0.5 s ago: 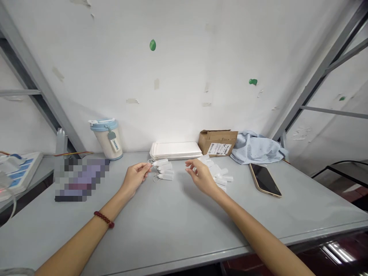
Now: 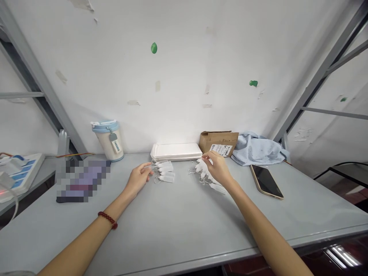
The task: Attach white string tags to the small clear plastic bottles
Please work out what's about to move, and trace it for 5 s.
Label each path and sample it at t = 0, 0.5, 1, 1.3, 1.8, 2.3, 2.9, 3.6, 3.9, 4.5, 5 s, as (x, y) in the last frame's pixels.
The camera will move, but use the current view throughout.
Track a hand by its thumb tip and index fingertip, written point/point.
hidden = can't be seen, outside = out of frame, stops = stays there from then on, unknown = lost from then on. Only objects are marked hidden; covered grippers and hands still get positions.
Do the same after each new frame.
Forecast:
small clear plastic bottle with white cap and string: hidden hidden hidden (203, 168) (202, 170) (195, 167) (184, 172) (183, 174) stops
left hand: (153, 167)/(152, 163) (153, 167)/(154, 167) (154, 166)/(154, 169) (154, 166)/(154, 168) (153, 168)/(153, 167) (156, 166)/(155, 163) (166, 171)/(167, 173) (169, 175)/(170, 178) (169, 176)/(171, 178) (169, 175)/(171, 178) (170, 178)/(172, 181)
right hand: (205, 158)/(202, 160) (197, 172)/(193, 170) (197, 171)/(193, 173) (201, 168)/(199, 167) (204, 171)/(197, 168) (196, 168)/(191, 165) (185, 174)/(180, 171) (183, 175)/(180, 172) (183, 175)/(179, 172) (183, 175)/(179, 173) (183, 177)/(179, 175)

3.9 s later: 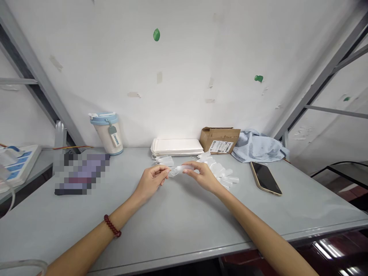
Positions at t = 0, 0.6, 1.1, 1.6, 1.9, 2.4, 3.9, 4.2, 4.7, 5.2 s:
small clear plastic bottle with white cap and string: (184, 168) (184, 169) (184, 171) (183, 174) (183, 174) (183, 176) (183, 178) (183, 178) (183, 175) (174, 166)
left hand: (170, 170)/(172, 173) (171, 170)/(172, 173) (171, 172)/(172, 176) (171, 176)/(171, 180) (172, 177)/(171, 182) (173, 178)/(172, 183) (174, 180)/(172, 190) (174, 180)/(173, 190) (177, 181)/(178, 178) (165, 167)/(165, 170)
right hand: (185, 170)/(180, 167) (185, 170)/(180, 168) (184, 172)/(180, 170) (183, 175)/(179, 174) (182, 175)/(177, 174) (182, 177)/(178, 175) (182, 179)/(178, 176) (182, 179)/(178, 177) (183, 176)/(179, 173) (190, 167)/(188, 162)

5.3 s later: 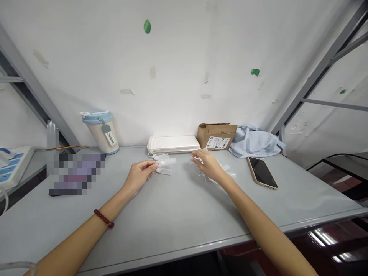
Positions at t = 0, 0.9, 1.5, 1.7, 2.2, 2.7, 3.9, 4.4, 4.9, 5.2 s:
small clear plastic bottle with white cap and string: hidden hidden (202, 162) (203, 160) (200, 159) (185, 169) (184, 172) (185, 174) (185, 176) (183, 178)
left hand: (160, 164)/(159, 166) (154, 164)/(154, 164) (156, 164)/(156, 163) (156, 164)/(156, 163) (158, 164)/(158, 163) (170, 172)/(172, 167) (171, 170)/(173, 177) (172, 172)/(172, 180) (174, 177)/(171, 185) (173, 180)/(171, 188)
right hand: (192, 159)/(189, 156) (211, 166)/(201, 166) (205, 169)/(197, 168) (206, 167)/(197, 165) (201, 158)/(196, 158) (183, 171)/(178, 168) (182, 175)/(176, 170) (183, 177)/(176, 174) (184, 177)/(175, 176) (184, 181)/(174, 180)

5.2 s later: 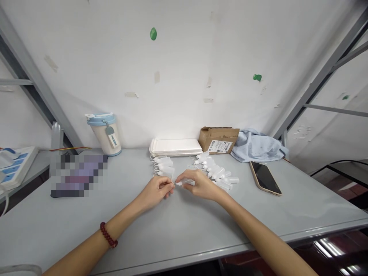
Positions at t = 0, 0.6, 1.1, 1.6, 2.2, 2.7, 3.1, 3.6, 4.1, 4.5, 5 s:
small clear plastic bottle with white cap and string: (185, 182) (185, 183) (186, 179) (185, 181) (183, 182) (170, 181) stops
small clear plastic bottle with white cap and string: hidden hidden hidden hidden hidden hidden hidden hidden hidden (202, 162) (186, 168)
left hand: (175, 184)/(173, 192) (176, 185)/(174, 193) (173, 177)/(176, 186) (176, 182)/(173, 191) (175, 184)/(172, 192) (160, 182)/(160, 185) (159, 176)/(155, 181) (165, 183)/(163, 182) (167, 184)/(168, 178) (169, 183)/(167, 180) (170, 177)/(170, 167)
right hand: (186, 185)/(175, 184) (184, 186)/(175, 185) (182, 182)/(177, 180) (181, 185)/(176, 182) (179, 186)/(174, 185) (202, 164)/(196, 160) (205, 164)/(197, 161) (209, 166)/(197, 161) (206, 167)/(197, 161) (207, 164)/(198, 161) (189, 168)/(182, 168)

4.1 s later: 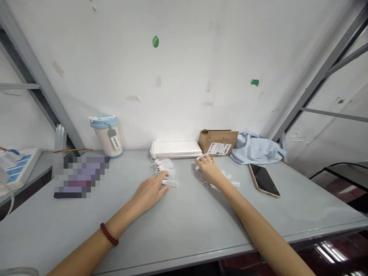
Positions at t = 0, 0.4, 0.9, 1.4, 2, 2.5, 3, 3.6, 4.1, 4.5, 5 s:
small clear plastic bottle with white cap and string: hidden (201, 164) (186, 169) (185, 173) (183, 175) (181, 177) (178, 177) (172, 173) stops
left hand: (167, 185)/(168, 179) (169, 185)/(167, 182) (171, 178)/(170, 169) (168, 175)/(169, 185) (171, 175)/(171, 185) (172, 179)/(168, 191) (171, 179)/(166, 192) (167, 170)/(168, 183) (167, 173)/(163, 184) (168, 175)/(164, 187) (163, 169)/(161, 179)
right hand: (206, 168)/(197, 163) (207, 166)/(198, 163) (189, 170)/(182, 169) (186, 171)/(181, 173) (185, 171)/(179, 175) (184, 174)/(178, 176) (182, 177)/(175, 176) (187, 174)/(177, 168) (184, 177)/(174, 169) (187, 179)/(174, 170) (184, 175)/(175, 168)

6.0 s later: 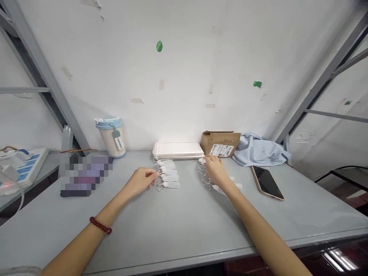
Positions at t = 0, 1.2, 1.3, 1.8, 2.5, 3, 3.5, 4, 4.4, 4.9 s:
small clear plastic bottle with white cap and string: (206, 161) (196, 162) (192, 164) (182, 173) (183, 174) (183, 175) (183, 175) (180, 178) (180, 180) (178, 177)
left hand: (162, 174)/(157, 182) (168, 174)/(169, 173) (168, 173)/(168, 169) (171, 177)/(173, 181) (171, 177)/(171, 182) (171, 177)/(172, 182) (172, 178)/(172, 182) (172, 180)/(170, 186) (171, 183)/(170, 189) (168, 173)/(170, 181)
right hand: (207, 163)/(203, 159) (199, 163)/(195, 159) (195, 165)/(190, 162) (187, 169)/(183, 175) (188, 167)/(188, 179) (188, 168)/(189, 180) (187, 168)/(189, 179) (185, 171)/(191, 184) (184, 174)/(182, 184) (183, 176)/(177, 178)

